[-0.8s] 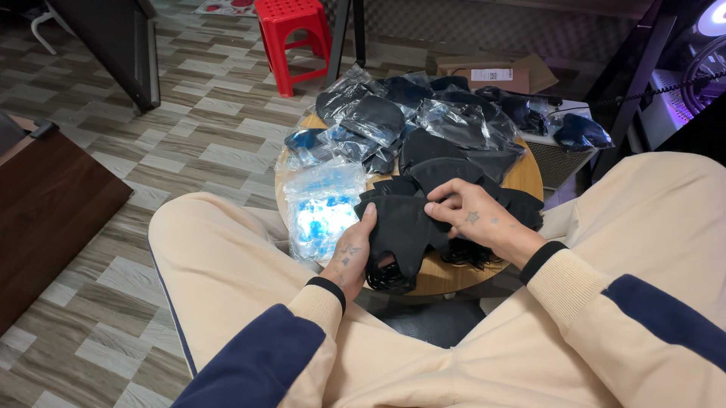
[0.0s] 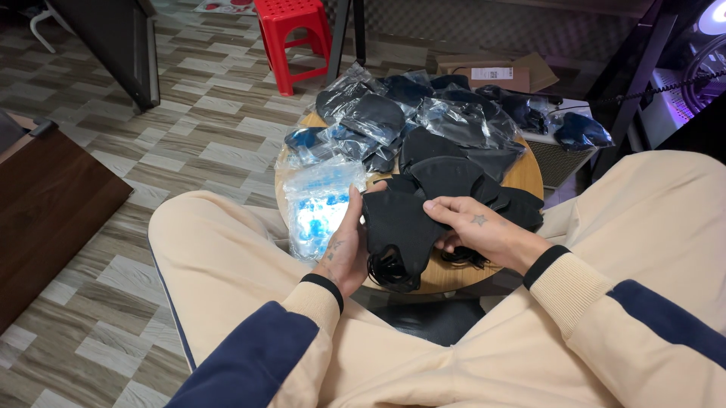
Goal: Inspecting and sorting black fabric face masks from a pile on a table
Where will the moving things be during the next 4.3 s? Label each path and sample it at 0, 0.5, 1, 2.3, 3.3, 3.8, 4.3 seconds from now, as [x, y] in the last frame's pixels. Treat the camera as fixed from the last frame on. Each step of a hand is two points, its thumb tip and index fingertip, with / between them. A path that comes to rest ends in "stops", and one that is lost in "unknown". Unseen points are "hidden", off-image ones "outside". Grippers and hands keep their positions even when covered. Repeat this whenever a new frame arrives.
stack of black fabric masks: [399, 232] [385, 236] [385, 235] [374, 226] [400, 236] stops
black fabric face mask: hidden [455, 220] [456, 222] [427, 224] [405, 228] hidden hidden
left hand: [353, 184]/[387, 180] [369, 213]/[366, 225] [372, 208]/[370, 220] [367, 201]/[359, 209] [383, 198]/[384, 209] [360, 187]/[386, 182] [396, 210]/[399, 215]
right hand: [423, 205]/[416, 222] [446, 200]/[447, 196] [452, 210]/[452, 201] [459, 199]/[452, 194] [423, 211]/[431, 201] [428, 207]/[418, 220] [424, 205]/[419, 215]

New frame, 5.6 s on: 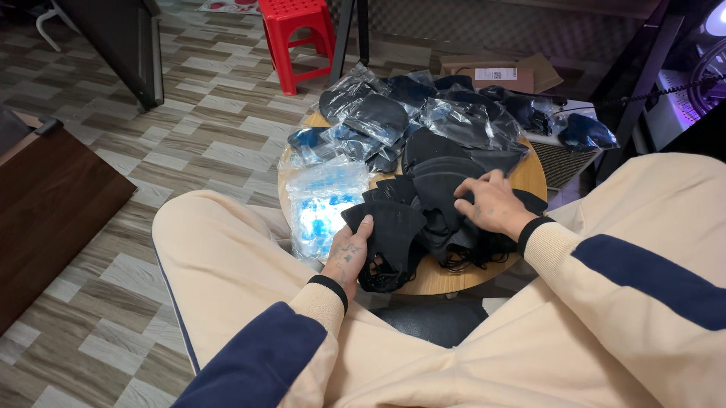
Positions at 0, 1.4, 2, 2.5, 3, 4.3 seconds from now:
stack of black fabric masks: [388, 236] [396, 239] [403, 237] [404, 234] [419, 238] [454, 206]
black fabric face mask: [447, 204] [405, 225] [407, 229] hidden hidden hidden
left hand: [373, 212]/[362, 219] [392, 204]/[387, 207] [384, 197]/[390, 208] [363, 184]/[394, 182] [392, 206]/[398, 206] [328, 221]/[302, 213]
right hand: [457, 203]/[457, 196] [430, 208]/[435, 204] [427, 208]/[429, 205] [426, 212]/[420, 229] [433, 207]/[433, 222] [458, 202]/[465, 205]

